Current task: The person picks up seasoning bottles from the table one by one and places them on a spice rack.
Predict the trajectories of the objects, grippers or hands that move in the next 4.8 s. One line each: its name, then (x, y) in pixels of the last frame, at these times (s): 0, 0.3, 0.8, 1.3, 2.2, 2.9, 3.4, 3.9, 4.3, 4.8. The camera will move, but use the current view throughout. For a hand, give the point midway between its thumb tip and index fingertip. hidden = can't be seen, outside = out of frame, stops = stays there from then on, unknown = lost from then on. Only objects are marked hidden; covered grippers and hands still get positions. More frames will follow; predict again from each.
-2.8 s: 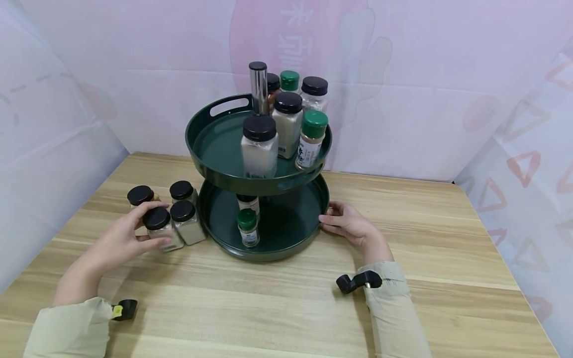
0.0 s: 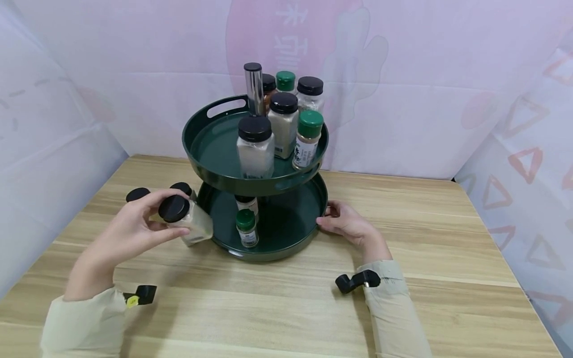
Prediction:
black-capped jar of cream powder: (188, 219) (199, 210) (217, 208) (224, 211) (225, 216) stops
left hand: (182, 217) (193, 211) (211, 207) (220, 208) (223, 211) (223, 211) (212, 206) (186, 204) (180, 208) (180, 213)

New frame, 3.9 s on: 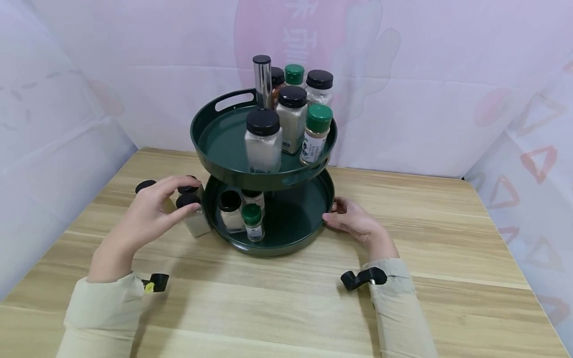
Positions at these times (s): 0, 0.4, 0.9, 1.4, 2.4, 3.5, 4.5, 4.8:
black-capped jar of grey-white powder: (194, 216) (194, 216) (193, 218) (193, 217) (194, 218) (193, 228) (198, 238) (192, 242)
left hand: (193, 197) (187, 201) (187, 207) (190, 212) (190, 215) (189, 222) (198, 229) (200, 230)

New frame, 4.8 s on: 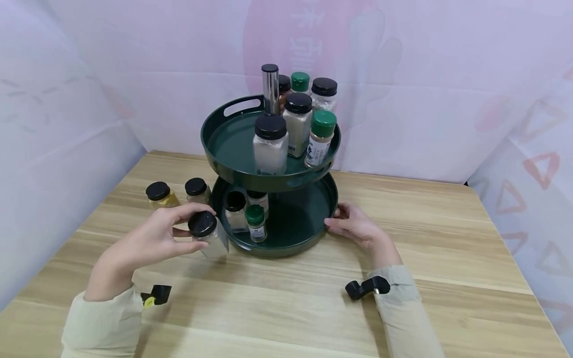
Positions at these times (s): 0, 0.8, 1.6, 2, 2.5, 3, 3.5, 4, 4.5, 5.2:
black-capped jar of grey-white powder: (209, 236) (204, 237) (204, 237) (205, 238) (209, 237) (214, 231) (226, 221) (240, 215) (255, 218) (262, 220)
left hand: (206, 229) (200, 233) (200, 234) (202, 235) (206, 233) (212, 228) (219, 220) (233, 213) (251, 216) (259, 217)
right hand: (322, 212) (326, 217) (327, 187) (327, 193) (323, 199) (324, 205) (323, 207) (324, 207) (323, 209) (322, 211)

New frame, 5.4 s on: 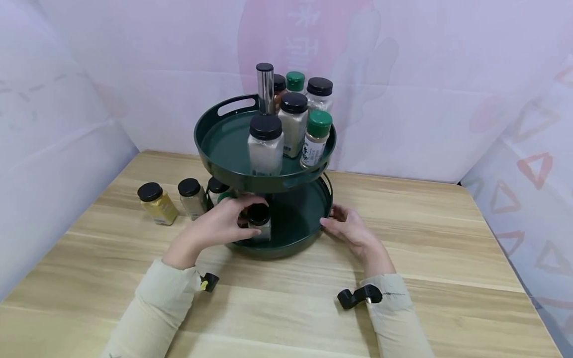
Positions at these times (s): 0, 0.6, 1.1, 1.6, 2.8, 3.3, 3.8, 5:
black-capped jar of grey-white powder: (260, 221) (266, 216) (270, 212) stops
left hand: (256, 218) (263, 212) (264, 202) (262, 203) (210, 195) (192, 181) (189, 186) (189, 195)

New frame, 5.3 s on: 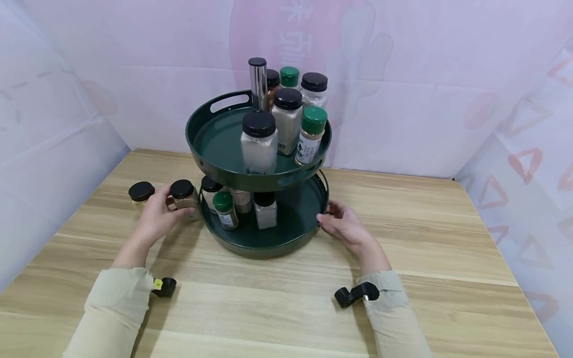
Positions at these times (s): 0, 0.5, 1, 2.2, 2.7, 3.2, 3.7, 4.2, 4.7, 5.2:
black-capped jar of brown powder: (186, 199) (185, 200) (181, 200) (183, 213) (197, 214) (221, 216) (241, 217) (245, 223) stops
left hand: (184, 198) (183, 197) (179, 198) (181, 216) (195, 215) (219, 214) (237, 215) (240, 221) stops

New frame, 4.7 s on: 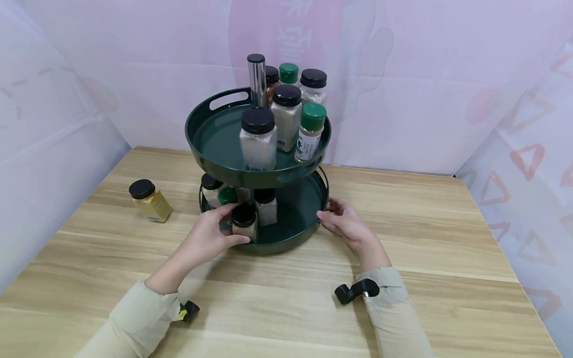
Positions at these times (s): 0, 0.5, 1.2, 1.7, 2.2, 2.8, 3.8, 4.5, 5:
left hand: (239, 220) (239, 220) (235, 218) (219, 214) (193, 199) (157, 177) (148, 196) (146, 197) (149, 200)

